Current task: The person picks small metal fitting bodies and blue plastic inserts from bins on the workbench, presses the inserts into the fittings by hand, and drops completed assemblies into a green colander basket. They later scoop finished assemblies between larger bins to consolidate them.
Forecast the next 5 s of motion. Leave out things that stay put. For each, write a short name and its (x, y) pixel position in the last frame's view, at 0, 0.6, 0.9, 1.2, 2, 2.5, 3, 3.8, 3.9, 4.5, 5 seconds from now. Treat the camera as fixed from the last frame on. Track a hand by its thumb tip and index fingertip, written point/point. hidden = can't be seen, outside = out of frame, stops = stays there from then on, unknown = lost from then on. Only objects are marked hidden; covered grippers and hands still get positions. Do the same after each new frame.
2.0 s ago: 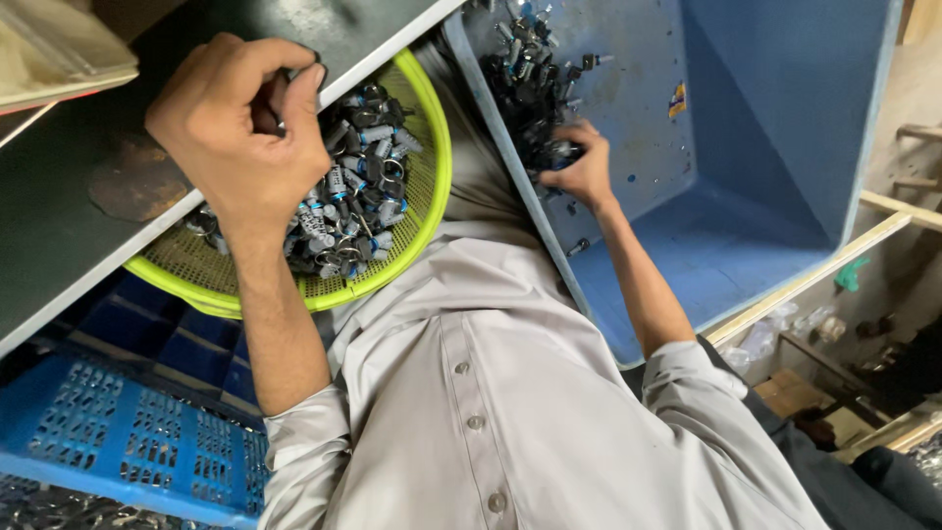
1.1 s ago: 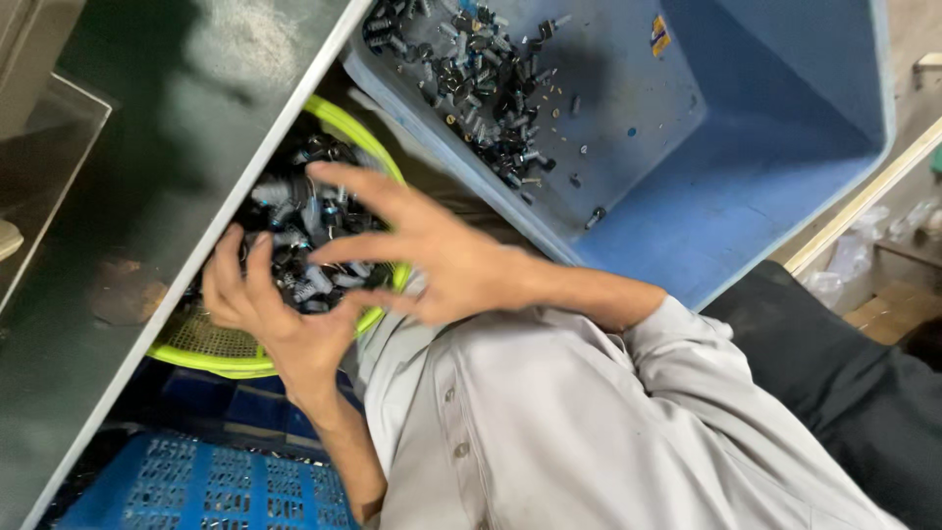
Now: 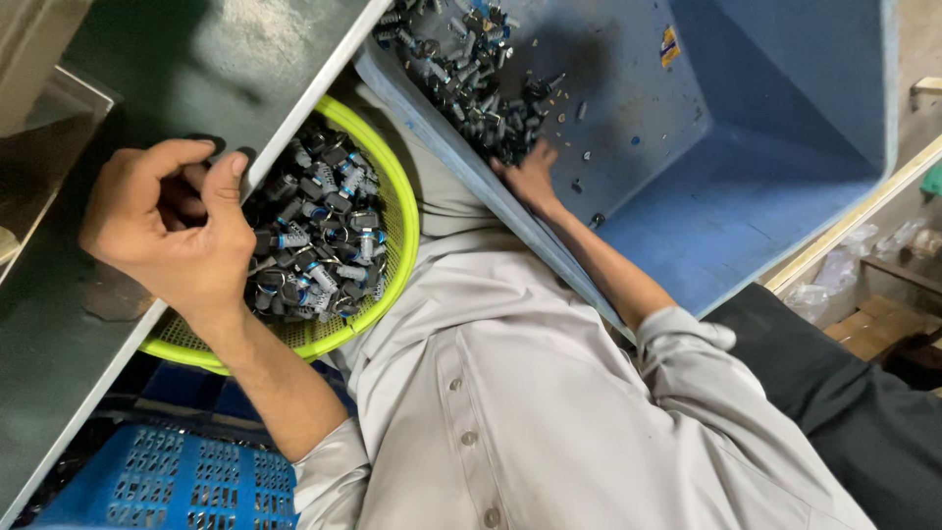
handful of grey fittings with black keys: hidden hidden hidden (422, 8) (452, 26) (563, 37) (310, 200) hidden hidden hidden hidden
left hand: (236, 157)/(207, 158) (235, 148)/(210, 157) (237, 157)/(215, 155) (240, 153)/(220, 156) (240, 141)/(221, 154) (228, 277)/(196, 286) (352, 293)/(266, 264) (251, 146)/(229, 150) (256, 150)/(234, 153) stops
right hand: (487, 152)/(541, 125) (392, 44)/outside (399, 29)/outside (384, 20)/outside (406, 44)/outside (534, 71)/(544, 4) (336, 248)/(285, 171) outside outside (426, 74)/outside (475, 129)/(412, 71)

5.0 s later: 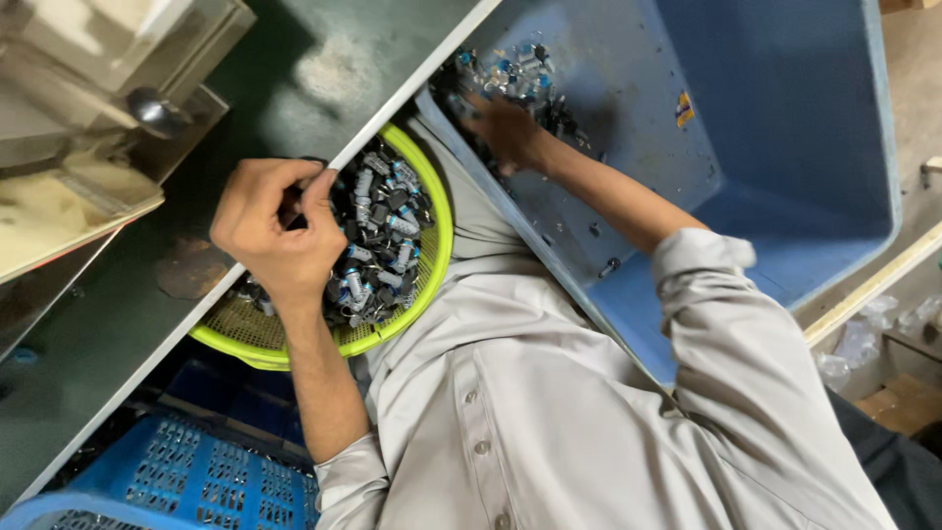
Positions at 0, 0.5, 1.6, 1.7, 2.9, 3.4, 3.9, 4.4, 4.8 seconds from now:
handful of grey fittings with black keys: hidden (507, 131) (532, 164) (478, 211) hidden hidden hidden hidden hidden
small handful of grey fittings with black keys: hidden hidden hidden hidden (527, 95) (548, 135) (572, 126) (533, 124) (571, 130)
left hand: (322, 171)/(311, 168) (321, 170)/(315, 171) (328, 330)/(269, 324) (348, 322)/(272, 315) (342, 286)/(280, 267) stops
right hand: (504, 173)/(453, 119) (513, 178)/(480, 160) (503, 201)/(532, 156) (457, 246)/(470, 195) (501, 128)/(525, 45) (530, 130)/(541, 125) (554, 108)/(569, 99) (503, 131)/(522, 102) (543, 137)/(560, 121)

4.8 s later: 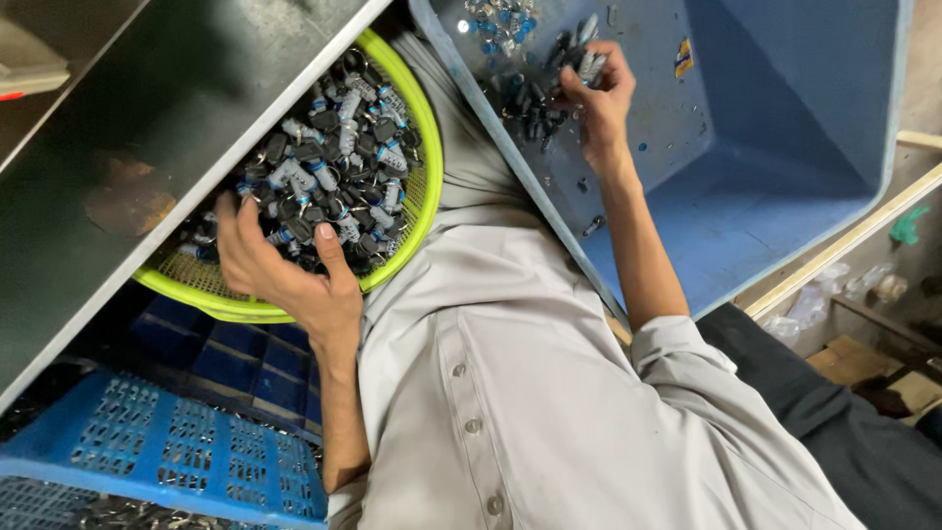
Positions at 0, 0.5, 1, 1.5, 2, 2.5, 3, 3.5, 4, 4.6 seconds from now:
small handful of grey fittings with black keys: (584, 59) (272, 157) (272, 157) (272, 157) (272, 157) hidden hidden hidden hidden hidden
few grey fittings with black keys: hidden hidden (568, 101) (558, 107) (605, 114) hidden hidden hidden hidden hidden
few grey fittings with black keys: hidden hidden hidden hidden hidden hidden (543, 115) (527, 142) (659, 94) hidden
left hand: (329, 224)/(246, 199) (368, 217)/(287, 185) (363, 214)/(296, 182) (363, 214)/(295, 181) (373, 229)/(282, 192) (382, 221)/(285, 192) (376, 217)/(302, 178) (378, 218)/(293, 192) (391, 222)/(296, 196) (372, 225)/(271, 216)
right hand: (553, 64)/(574, 45) (525, 87)/(521, 70) (556, 87)/(562, 61) (533, 136)/(536, 89) (619, 97)/(614, 96) (563, 79)/(569, 68) (532, 116)/(543, 96) (526, 141)/(530, 128) (650, 100)/(644, 95) (428, 201)/(436, 133)

